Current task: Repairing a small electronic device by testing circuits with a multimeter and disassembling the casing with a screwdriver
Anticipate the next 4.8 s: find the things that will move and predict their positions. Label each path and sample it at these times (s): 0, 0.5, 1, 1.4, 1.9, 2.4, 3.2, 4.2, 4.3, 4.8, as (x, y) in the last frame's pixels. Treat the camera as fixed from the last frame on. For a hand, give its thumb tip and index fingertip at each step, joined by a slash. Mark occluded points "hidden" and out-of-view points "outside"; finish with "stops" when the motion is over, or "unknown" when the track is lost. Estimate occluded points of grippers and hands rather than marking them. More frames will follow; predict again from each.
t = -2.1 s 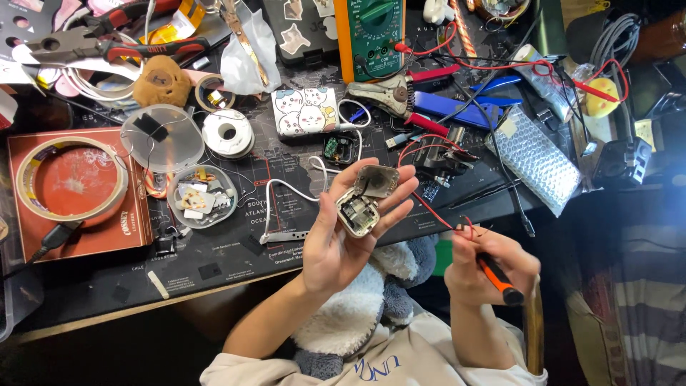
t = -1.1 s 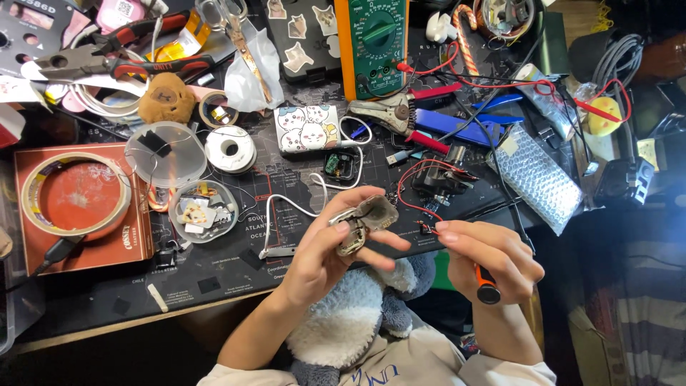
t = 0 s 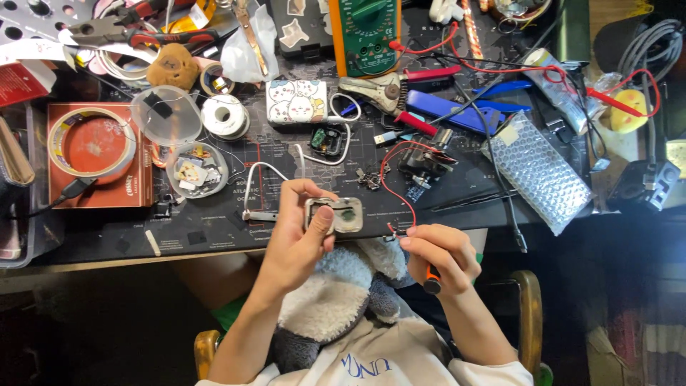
small hinged earbud charging case: (334, 216) (326, 209) (324, 203) (318, 199) (310, 199) (310, 191) (319, 193) stops
orange and black screwdriver: (432, 277) (449, 266) (505, 251) (528, 239) (533, 248) (479, 254) (394, 234) (360, 253) (358, 259) (377, 249)
red wires with small connector: (383, 175) (381, 176) (386, 192) (392, 196) (403, 214) (386, 213) (374, 185) (360, 178) stops
left hand: (326, 206)/(320, 195) (328, 229)/(315, 193) (329, 228)/(311, 187) (325, 221)/(296, 186) (315, 220)/(286, 185) (314, 214)/(288, 181) (306, 222)/(305, 215) (310, 231)/(316, 229) (312, 232)/(316, 230) (306, 231)/(307, 227)
right hand: (414, 234)/(402, 243) (431, 223)/(423, 236) (487, 212)/(482, 217) (502, 212)/(498, 211) (510, 226)/(501, 228) (455, 230)/(451, 239) (374, 221)/(369, 232) (358, 237)/(335, 234) (355, 238)/(334, 235) (357, 233)/(351, 210)

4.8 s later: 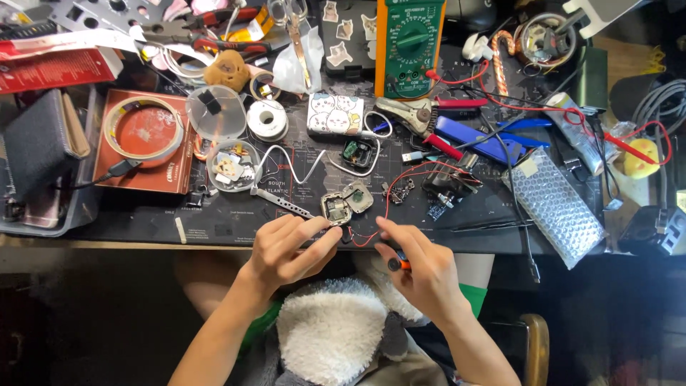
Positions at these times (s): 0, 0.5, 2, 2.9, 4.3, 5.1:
small hinged earbud charging case: (346, 204) (346, 203) (348, 221) (346, 216) (351, 223) (355, 221)
orange and black screwdriver: (400, 262) (401, 237) hidden hidden hidden (480, 227)
red wires with small connector: (388, 191) (389, 187) (411, 149) (412, 148) (417, 151) (394, 168)
left hand: (335, 236)/(338, 232) (329, 227)/(331, 222) (326, 214)/(335, 179) (337, 209)/(338, 202) (341, 202)/(345, 197) (342, 200)/(341, 200)
right hand: (382, 244)/(379, 221) (378, 228)/(373, 226) (393, 183)/(350, 177) (354, 166)/(354, 174) (359, 164)/(360, 175) (486, 250)/(480, 226)

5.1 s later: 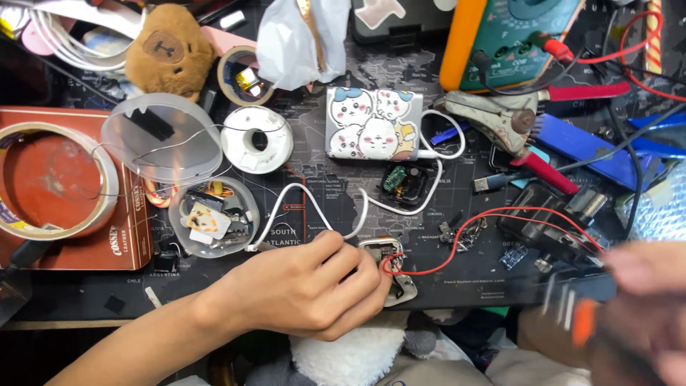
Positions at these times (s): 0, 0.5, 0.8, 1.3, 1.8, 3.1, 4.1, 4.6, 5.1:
orange and black screwdriver: (595, 327) (522, 344) (485, 335) (465, 334) (457, 327) (456, 326) (444, 330) (451, 326) (451, 327)
left hand: (381, 279)/(376, 270) (379, 283)/(380, 272) (380, 285)/(378, 272) (378, 286)/(374, 271) (376, 284)/(375, 271) (371, 289)/(381, 268) stops
right hand: (600, 363)/(600, 335) (489, 347)/(478, 329) (452, 332)/(447, 312) (427, 327)/(427, 304) (419, 321)/(420, 300) (424, 323)/(421, 303) (412, 323)/(412, 304) stops

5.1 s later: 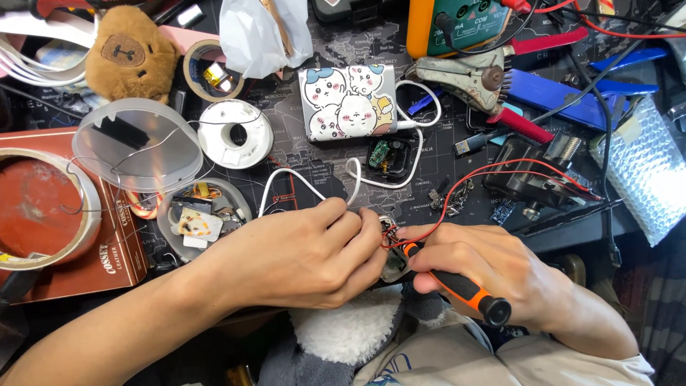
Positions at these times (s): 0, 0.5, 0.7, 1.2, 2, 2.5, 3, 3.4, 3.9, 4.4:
left hand: (370, 258)/(373, 239) (369, 253)/(369, 244) (369, 254)/(372, 243) (370, 251)/(372, 241) (367, 250)/(373, 241) (368, 251)/(376, 242) (370, 256)/(372, 240) (369, 255)/(373, 239) (369, 257)/(379, 238) (357, 254)/(373, 228)

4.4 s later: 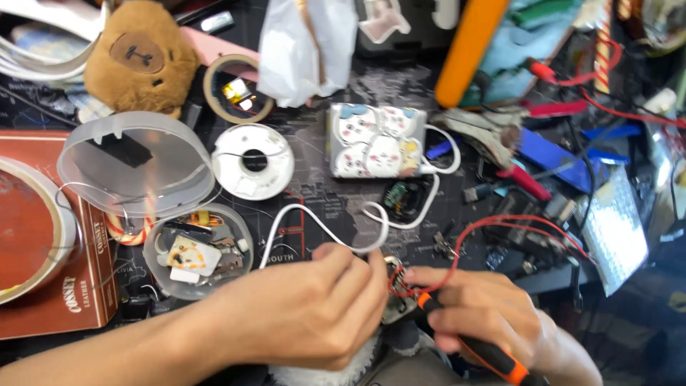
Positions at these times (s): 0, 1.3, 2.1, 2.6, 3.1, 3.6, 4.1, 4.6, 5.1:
orange and black screwdriver: (477, 343) (471, 333) (466, 336) (469, 335) (463, 340) (465, 330) (460, 337) (459, 335) (458, 342)
red wires with small connector: (464, 234) (451, 228) (460, 224) (462, 229) (460, 230) (460, 234) stops
left hand: (371, 304)/(385, 275) (359, 297)/(368, 275) (366, 300)/(376, 272) (368, 300)/(379, 273) (366, 301)/(377, 278) (366, 301)/(375, 276) stops
right hand: (443, 342)/(435, 322) (436, 331)/(431, 318) (428, 330)/(424, 313) (432, 332)/(426, 314) (428, 335)/(423, 316) (432, 328)/(427, 312) (428, 330)/(419, 315) (427, 330)/(422, 318) (425, 337)/(417, 317)

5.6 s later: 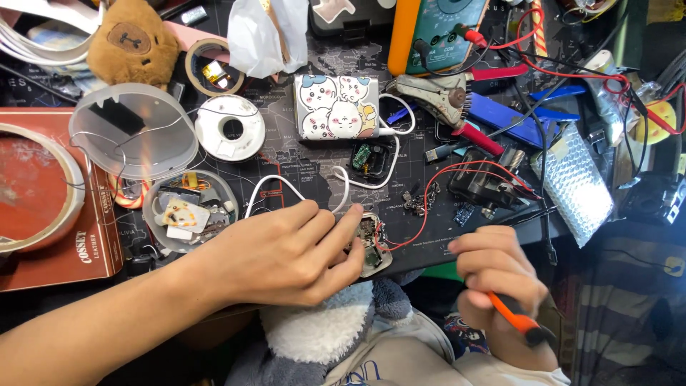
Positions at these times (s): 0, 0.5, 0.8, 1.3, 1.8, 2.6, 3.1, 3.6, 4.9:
small hinged earbud charging case: (372, 246) (379, 248) (380, 243) (379, 230) (377, 230) (368, 240) (358, 235) (359, 236) (358, 241)
orange and black screwdriver: (510, 314) (421, 276) (420, 272) (413, 275) (410, 277) (404, 277) (401, 275) (392, 257) (420, 286)
left hand: (349, 250)/(348, 239) (370, 235)/(366, 226) (372, 230)/(368, 227) (369, 222)/(369, 222) (365, 218)/(368, 221) (362, 224)/(360, 224) (350, 244)/(353, 214) (348, 252)/(342, 219) (351, 226)/(342, 229)
right hand: (471, 296)/(468, 285) (402, 244)/(397, 227) (402, 240)/(394, 224) (405, 236)/(391, 224) (395, 232)/(385, 227) (398, 240)/(380, 223) (388, 238)/(380, 220) (408, 232)/(375, 223) (383, 245)/(387, 227)

